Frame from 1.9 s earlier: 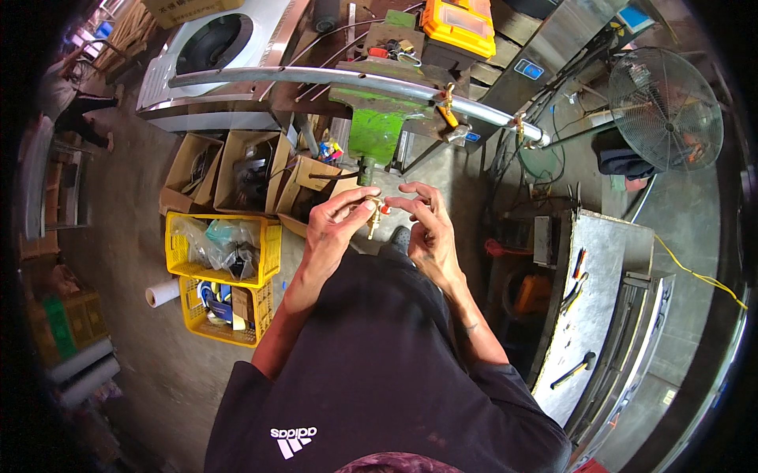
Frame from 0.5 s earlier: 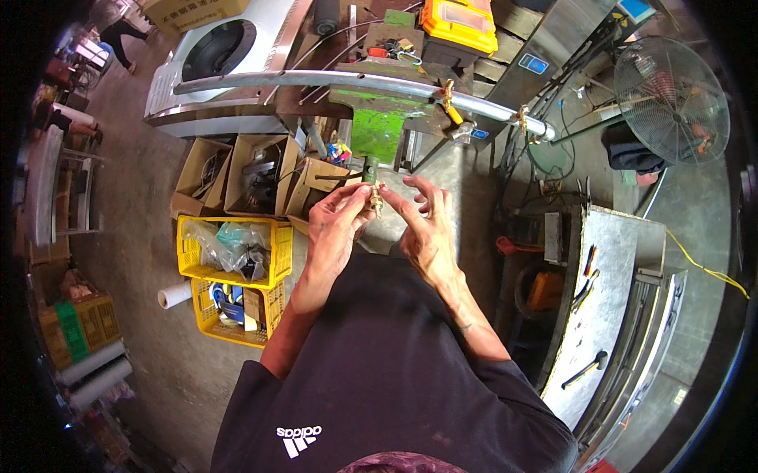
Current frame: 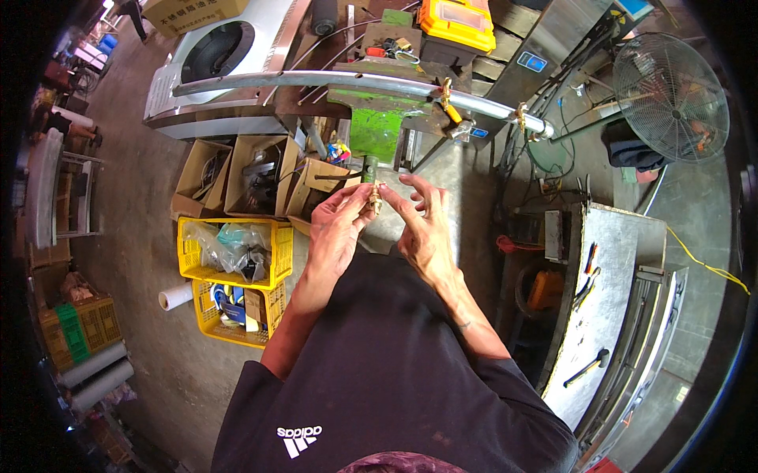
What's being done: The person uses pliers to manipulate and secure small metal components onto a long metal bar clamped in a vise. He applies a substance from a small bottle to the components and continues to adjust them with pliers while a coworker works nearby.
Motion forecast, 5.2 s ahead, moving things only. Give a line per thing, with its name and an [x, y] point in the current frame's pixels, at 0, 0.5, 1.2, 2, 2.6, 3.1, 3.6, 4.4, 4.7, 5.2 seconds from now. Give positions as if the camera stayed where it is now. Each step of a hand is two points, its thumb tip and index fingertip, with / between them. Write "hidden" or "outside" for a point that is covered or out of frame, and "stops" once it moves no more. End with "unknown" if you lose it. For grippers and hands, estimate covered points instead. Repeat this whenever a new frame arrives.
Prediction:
small brass valve with red-coated thread: [375, 197] [379, 200] [375, 193] [365, 175] [364, 177] [359, 170] [357, 166] [356, 172] [359, 176] [374, 190]
right hand: [415, 230]/[383, 190] [421, 227]/[389, 188] [414, 233]/[389, 191] [410, 233]/[382, 183] [407, 231]/[379, 179] [406, 226]/[374, 178] [406, 227]/[368, 179] [393, 225]/[375, 178] [395, 224]/[378, 178] [416, 222]/[392, 172]

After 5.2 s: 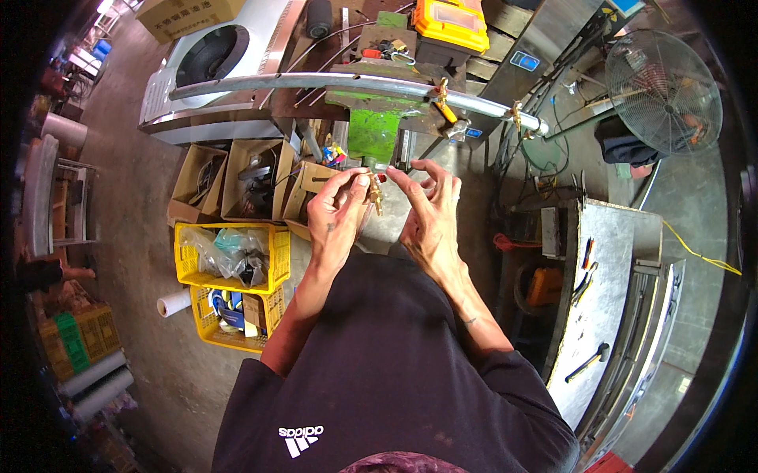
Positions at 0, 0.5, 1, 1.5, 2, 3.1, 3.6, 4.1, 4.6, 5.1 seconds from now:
small brass valve with red-coated thread: [374, 189] [371, 188] [363, 177] [375, 184] [378, 185] [386, 190] [387, 189] [375, 189] stops
left hand: [361, 181]/[364, 171] [357, 180]/[363, 173] [360, 180]/[373, 175] [367, 181]/[386, 170] [363, 179]/[381, 163] [379, 186]/[381, 171] [375, 188]/[380, 173] [361, 179]/[370, 167] stops
right hand: [417, 220]/[392, 171] [418, 223]/[379, 182] [414, 217]/[403, 176] [411, 215]/[397, 170] [413, 218]/[393, 174] [432, 216]/[400, 177] [427, 219]/[407, 183] [423, 218]/[408, 177] [429, 219]/[421, 178] [431, 219]/[423, 178]

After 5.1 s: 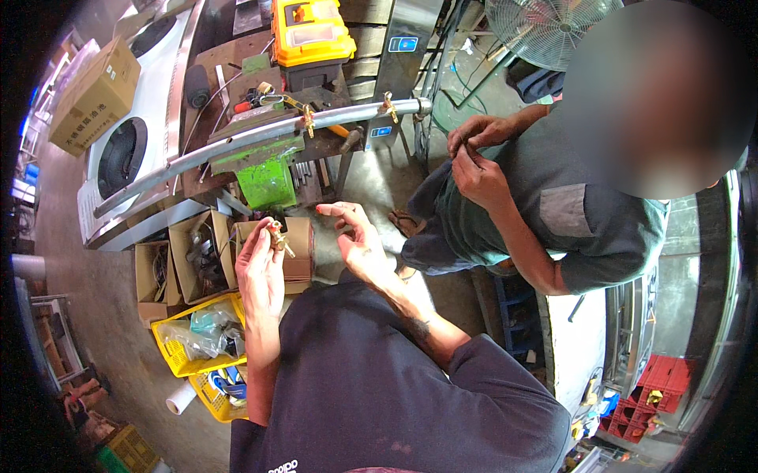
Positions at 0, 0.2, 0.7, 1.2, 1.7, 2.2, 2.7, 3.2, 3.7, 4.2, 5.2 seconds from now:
small brass valve with red-coated thread: [280, 239] [281, 241] [281, 238] [281, 226] [271, 233] [263, 242] [253, 260] [246, 259] [245, 262] [259, 203] [271, 237]
left hand: [262, 235]/[266, 219] [261, 237]/[266, 220] [263, 236]/[268, 220] [268, 223]/[266, 210] [258, 230]/[256, 217] [249, 238]/[249, 226] [238, 255]/[240, 245] [231, 256]/[232, 248] [229, 259]/[231, 249] [243, 199]/[248, 189] [255, 229]/[258, 221]
right hand: [346, 242]/[320, 209] [344, 244]/[319, 210] [346, 232]/[323, 196] [330, 236]/[291, 208] [344, 230]/[309, 196] [327, 225]/[309, 201] [327, 221]/[316, 210] [306, 191]/[300, 196] [301, 183]/[291, 190] [343, 170]/[321, 178] [309, 213]/[299, 207]

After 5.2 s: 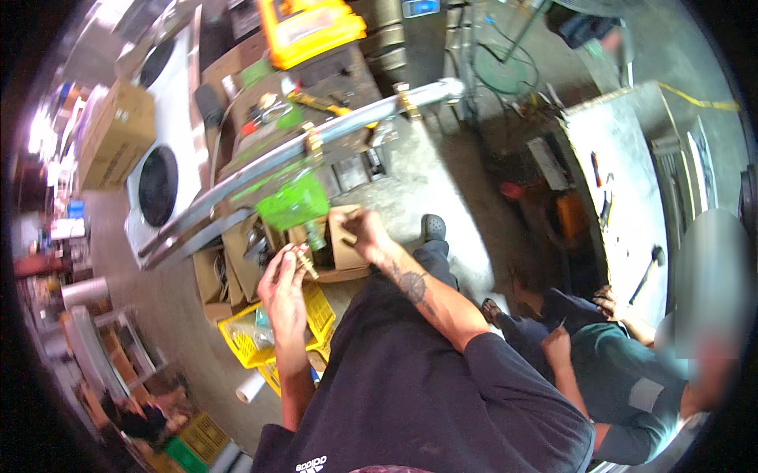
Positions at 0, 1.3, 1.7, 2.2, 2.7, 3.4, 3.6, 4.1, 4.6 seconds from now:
small brass valve with red-coated thread: [304, 260] [525, 154] [372, 196] [226, 150] [241, 156] [242, 158] stops
left hand: [286, 257]/[288, 245] [519, 144]/[516, 141] [359, 197]/[353, 190] [216, 166]/[215, 149] [230, 160]/[231, 147] [233, 162]/[234, 148] [233, 163]/[235, 150] [233, 165]/[234, 151] [233, 168]/[235, 157]
right hand: [349, 213]/[337, 209] [595, 189]/[596, 161] [385, 215]/[380, 193] [249, 154]/[245, 143] [255, 150]/[250, 143] [256, 151]/[250, 148] stops

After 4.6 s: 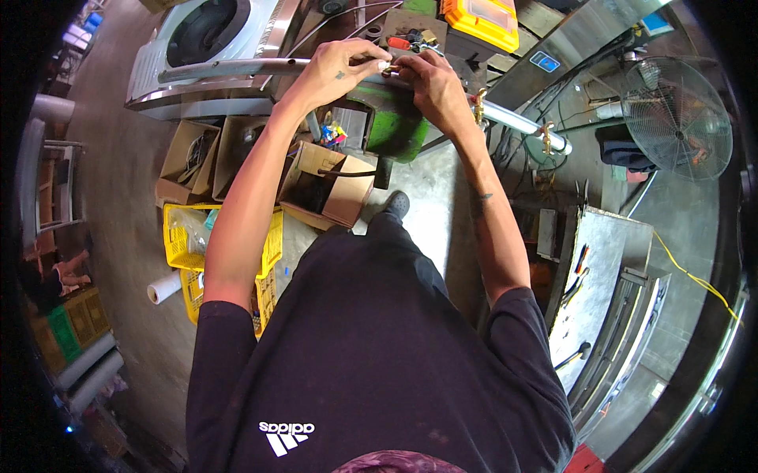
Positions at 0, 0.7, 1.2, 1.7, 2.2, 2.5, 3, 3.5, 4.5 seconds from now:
small brass valve with red-coated thread: [390, 69] hidden hidden hidden [405, 71] [396, 72] [391, 69] [391, 68] [396, 77]
left hand: [383, 64]/[388, 56] [363, 47]/[369, 40] [386, 43]/[391, 34] [391, 46]/[395, 37] [383, 70]/[389, 57] [385, 73]/[391, 60] [381, 69]/[389, 56] [383, 63]/[393, 54] [411, 96]/[394, 81]
right hand: [408, 71]/[399, 62] [393, 65]/[403, 45] [413, 254]/[414, 258] [408, 291]/[416, 283] [424, 96]/[423, 78] [411, 78]/[405, 67] [402, 78]/[400, 67] [394, 81]/[399, 74] [395, 70]/[388, 58]

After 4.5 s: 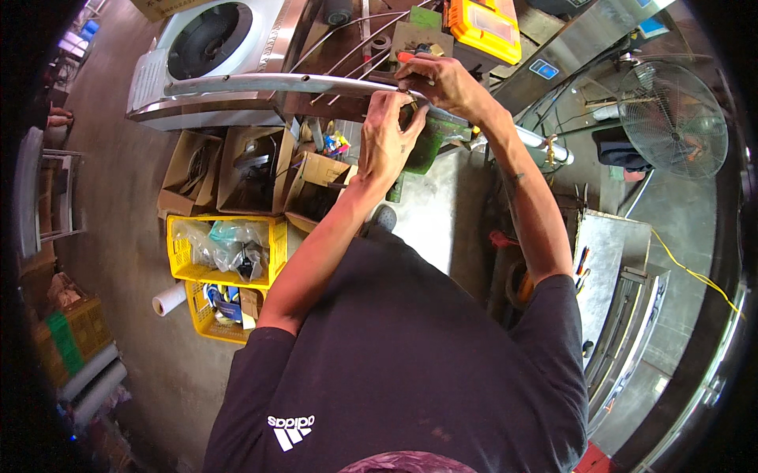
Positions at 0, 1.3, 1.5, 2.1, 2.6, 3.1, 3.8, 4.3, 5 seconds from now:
small brass valve with red-coated thread: [409, 95] [399, 91] [401, 91] [394, 79] [392, 70] [403, 77] [401, 69] [400, 79] [397, 84]
left hand: [423, 113]/[407, 98] [403, 107]/[399, 96] [399, 105]/[398, 94] [368, 81]/[386, 73] [374, 73]/[395, 65] [368, 73]/[394, 67] [380, 67]/[406, 54] [370, 57]/[390, 44] [400, 92]/[378, 75]
right hand: [407, 87]/[401, 76] [412, 90]/[388, 79] [411, 89]/[394, 80] [399, 87]/[395, 77] [399, 83]/[405, 77] [417, 84]/[401, 75] [414, 90]/[405, 85] [414, 84]/[398, 79] [393, 79]/[411, 75]

